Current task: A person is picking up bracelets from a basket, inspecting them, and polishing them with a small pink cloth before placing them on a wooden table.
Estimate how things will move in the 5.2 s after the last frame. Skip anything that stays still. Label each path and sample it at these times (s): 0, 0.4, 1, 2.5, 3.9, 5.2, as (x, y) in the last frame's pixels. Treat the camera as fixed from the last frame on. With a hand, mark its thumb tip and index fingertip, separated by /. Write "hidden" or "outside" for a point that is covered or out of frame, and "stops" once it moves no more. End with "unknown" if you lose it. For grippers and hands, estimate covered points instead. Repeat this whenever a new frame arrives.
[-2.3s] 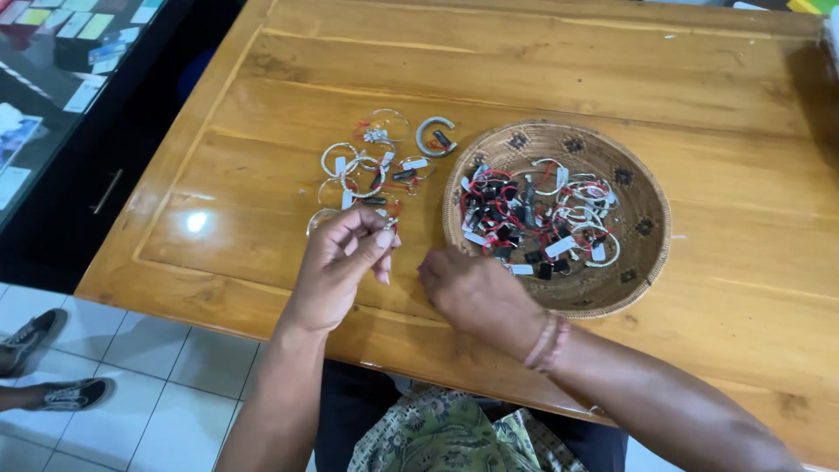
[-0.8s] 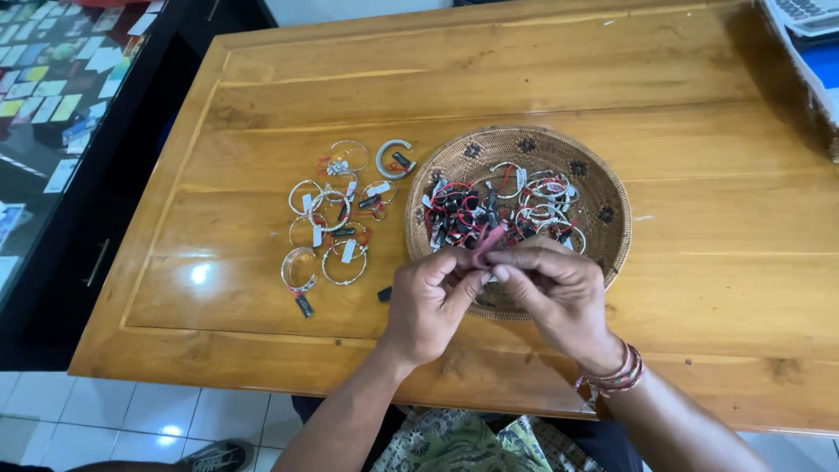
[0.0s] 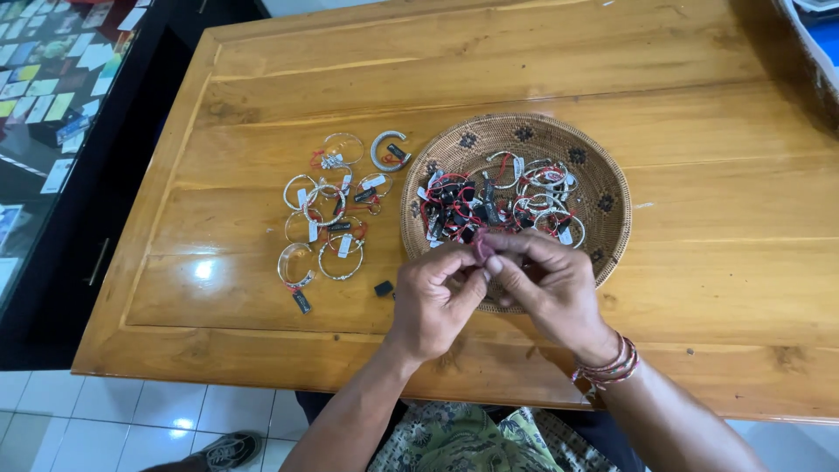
small pink polishing cloth: (482, 249) (491, 245) (481, 250) (494, 240) (499, 252) (517, 232)
left hand: (488, 268)/(494, 270) (487, 275)/(494, 276) (480, 267)/(481, 272) (485, 264)/(492, 269) (491, 253)/(502, 259) (517, 266)/(524, 253)
right hand: (486, 262)/(481, 245) (498, 258)/(487, 255) (488, 271)/(479, 245) (492, 249)/(490, 258) (509, 239)/(502, 269) (530, 229)/(519, 249)

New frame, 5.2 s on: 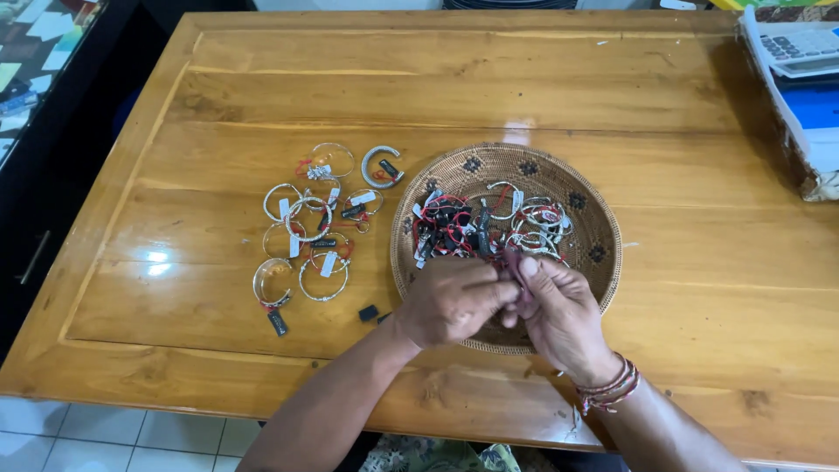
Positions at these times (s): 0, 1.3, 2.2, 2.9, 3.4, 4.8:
left hand: (517, 308)/(526, 295) (514, 289)/(519, 290) (511, 285)/(517, 289) (516, 290)/(519, 297) (518, 286)/(519, 293) (523, 292)/(522, 288)
right hand: (529, 267)/(517, 287) (514, 266)/(507, 282) (513, 264)/(504, 281) (522, 264)/(516, 279) (532, 260)/(520, 265) (528, 273)/(520, 258)

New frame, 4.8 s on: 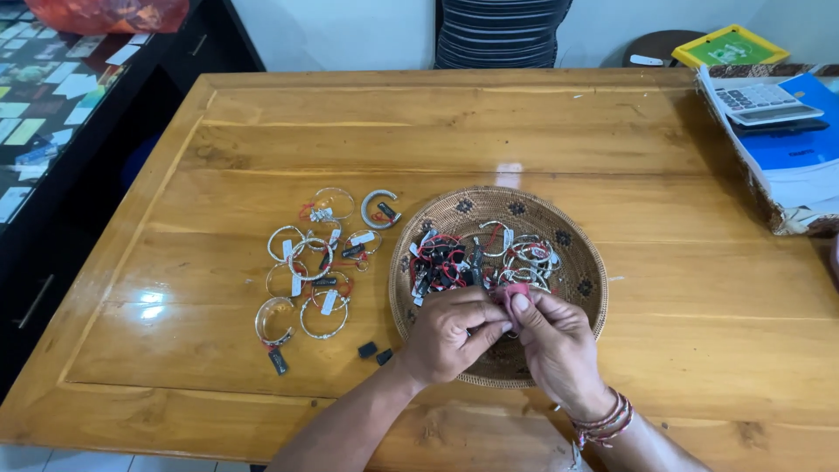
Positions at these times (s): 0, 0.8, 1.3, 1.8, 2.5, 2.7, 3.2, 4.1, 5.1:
small pink polishing cloth: (515, 296) (525, 298) (529, 312) (506, 313) (538, 315) (528, 315) (529, 321) (533, 319) (518, 306)
left hand: (514, 323)/(513, 319) (503, 312)/(516, 313) (491, 307)/(501, 305) (496, 301)/(504, 294) (513, 322)/(516, 331) (508, 317)/(508, 327) (503, 318)/(510, 325) (512, 322)/(517, 328) (507, 319)/(519, 330)
right hand: (519, 305)/(510, 292) (527, 293)/(515, 280) (515, 307)/(506, 298) (506, 311)/(502, 304) (521, 298)/(511, 305) (510, 307)/(504, 302) (509, 306)/(505, 304) (539, 283)/(521, 295) (521, 297)/(507, 309)

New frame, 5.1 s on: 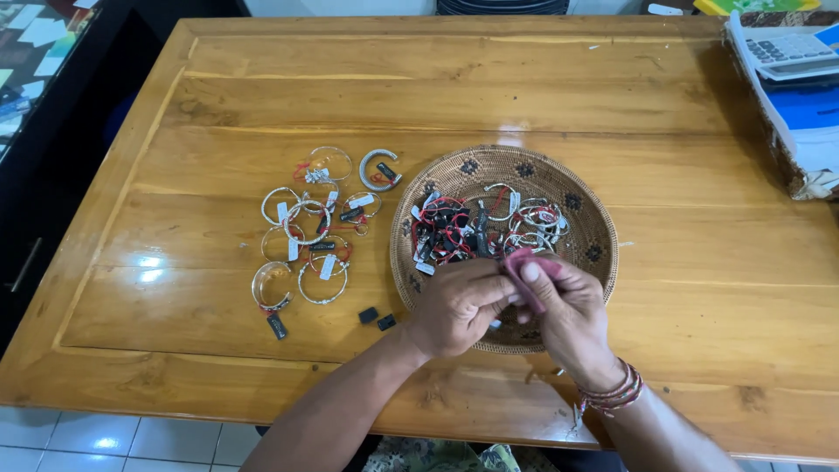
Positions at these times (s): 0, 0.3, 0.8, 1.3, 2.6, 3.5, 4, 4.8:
small pink polishing cloth: (527, 274) (532, 268) (540, 275) (541, 274) (539, 276) (545, 265) (517, 291) (533, 288)
left hand: (517, 287)/(530, 299) (519, 291)/(528, 300) (513, 295)/(521, 304) (508, 282)/(521, 279) (521, 282)/(514, 278) (495, 261)/(503, 277) (508, 282)/(510, 297) (518, 315)/(508, 326)
right hand: (531, 265)/(515, 277) (535, 263)/(516, 283) (538, 271)/(521, 289) (525, 271)/(522, 260) (523, 269)/(519, 277) (548, 269)/(532, 285) (511, 293)/(507, 295) (515, 303)/(514, 319)

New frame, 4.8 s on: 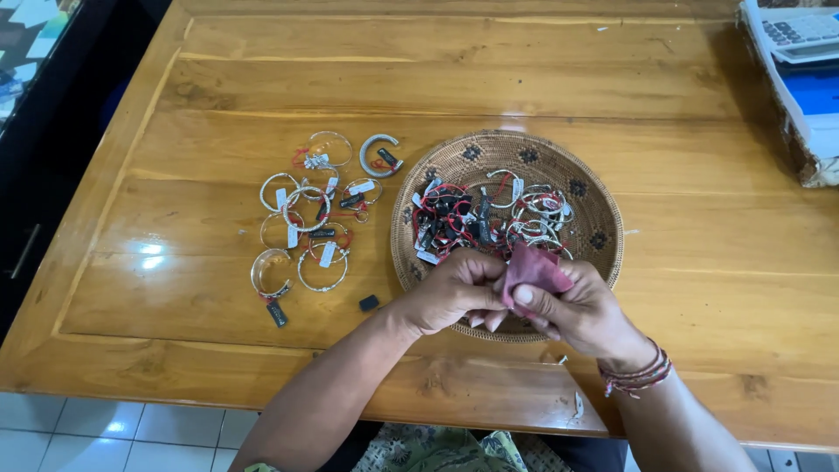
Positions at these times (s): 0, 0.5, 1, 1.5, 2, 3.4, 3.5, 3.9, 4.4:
small pink polishing cloth: (534, 274) (536, 281) (546, 281) (539, 260) (519, 282) (517, 279) (525, 274) (517, 271) (517, 271)
small silver bracelet with tag: hidden hidden (508, 266) (511, 285) (501, 287) hidden hidden hidden hidden
left hand: (518, 301)/(507, 312) (517, 309)/(503, 315) (502, 268)/(505, 269) (512, 283)/(512, 286) (504, 285)/(503, 262) (509, 269)/(508, 276) (516, 278)/(514, 286) (508, 272)/(512, 278) (503, 263)/(507, 276)
right hand: (515, 289)/(514, 305) (493, 306)/(497, 309) (526, 285)/(523, 301) (509, 269)/(515, 262) (511, 282)/(496, 266) (505, 274)/(510, 266) (515, 264)/(516, 267) (511, 262)/(510, 251) (521, 258)/(518, 253)

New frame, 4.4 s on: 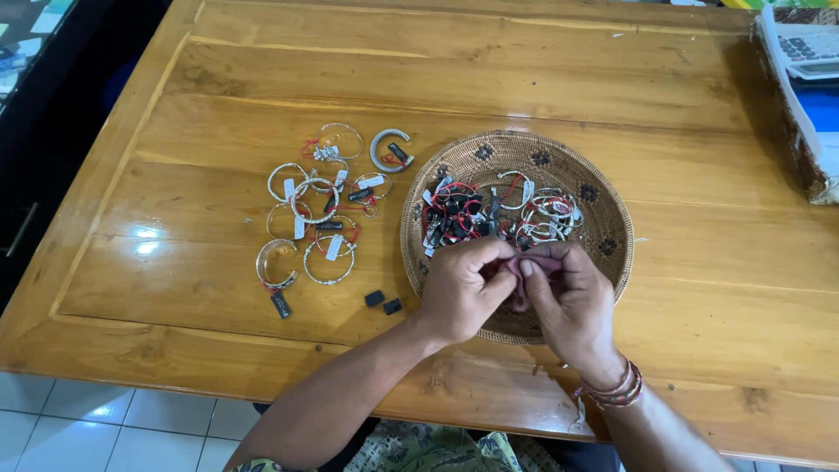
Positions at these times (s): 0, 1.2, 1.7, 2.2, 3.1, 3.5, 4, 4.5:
small pink polishing cloth: (528, 273) (533, 275) (530, 297) (520, 293) (523, 297) (511, 301) (534, 294) (523, 292)
small silver bracelet with tag: hidden hidden (517, 281) (521, 263) (520, 268) (523, 264) stops
left hand: (516, 264)/(521, 278) (520, 277)/(517, 271) (522, 282)/(512, 280) (516, 265)/(510, 264) (522, 277)/(520, 274) (515, 265)/(513, 261) (523, 277)/(520, 271) (526, 278)/(519, 274)
right hand: (533, 260)/(530, 255) (542, 255)/(529, 260) (525, 285)/(519, 273) (518, 279)/(519, 252) (534, 267)/(527, 259) (514, 283)/(518, 255) (533, 263)/(531, 259) (533, 270)/(529, 267)

